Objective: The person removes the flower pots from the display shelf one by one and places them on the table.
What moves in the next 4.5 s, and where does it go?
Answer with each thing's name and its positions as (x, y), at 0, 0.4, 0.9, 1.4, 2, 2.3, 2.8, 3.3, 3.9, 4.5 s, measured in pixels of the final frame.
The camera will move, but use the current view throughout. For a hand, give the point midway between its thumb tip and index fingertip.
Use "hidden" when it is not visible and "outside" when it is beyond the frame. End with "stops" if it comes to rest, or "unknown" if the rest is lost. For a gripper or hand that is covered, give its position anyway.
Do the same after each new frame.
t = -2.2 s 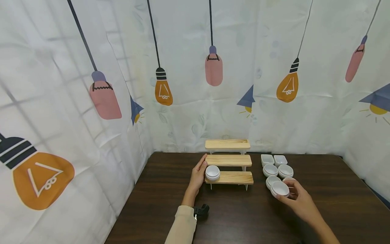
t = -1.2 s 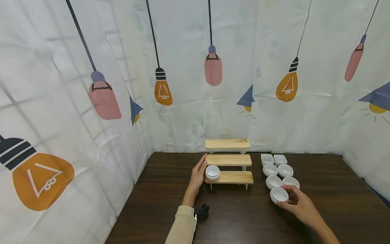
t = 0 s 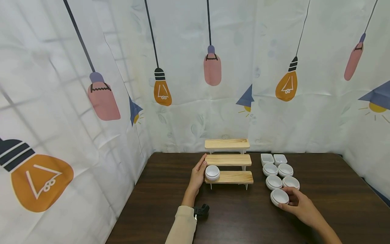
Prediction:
right hand: (276, 200) (276, 200) (276, 200) (277, 200) (271, 188) (253, 184) (227, 181) (216, 176) (210, 174) (207, 174)

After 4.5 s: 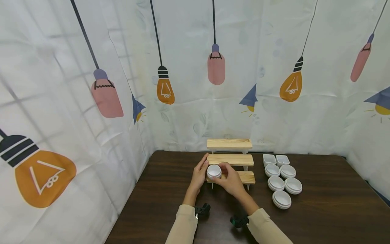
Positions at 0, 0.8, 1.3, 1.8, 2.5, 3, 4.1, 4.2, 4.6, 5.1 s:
small round white flower pot: (214, 172) (215, 172) (216, 173) (217, 173) (218, 174) (222, 176) (235, 180) (236, 181) (242, 181) (248, 182)
right hand: (209, 173) (210, 174) (210, 174) (211, 174) (213, 175) (216, 178) (229, 182) (231, 182) (237, 183) (243, 184)

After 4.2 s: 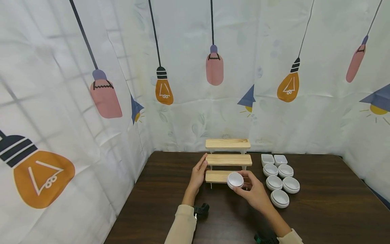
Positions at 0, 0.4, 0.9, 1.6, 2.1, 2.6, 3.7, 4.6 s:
small round white flower pot: (235, 180) (241, 181) (247, 182) (259, 183) (266, 184) (274, 186) (292, 192) (299, 197)
right hand: (230, 182) (235, 182) (242, 184) (254, 185) (262, 186) (271, 188) (289, 194) (296, 198)

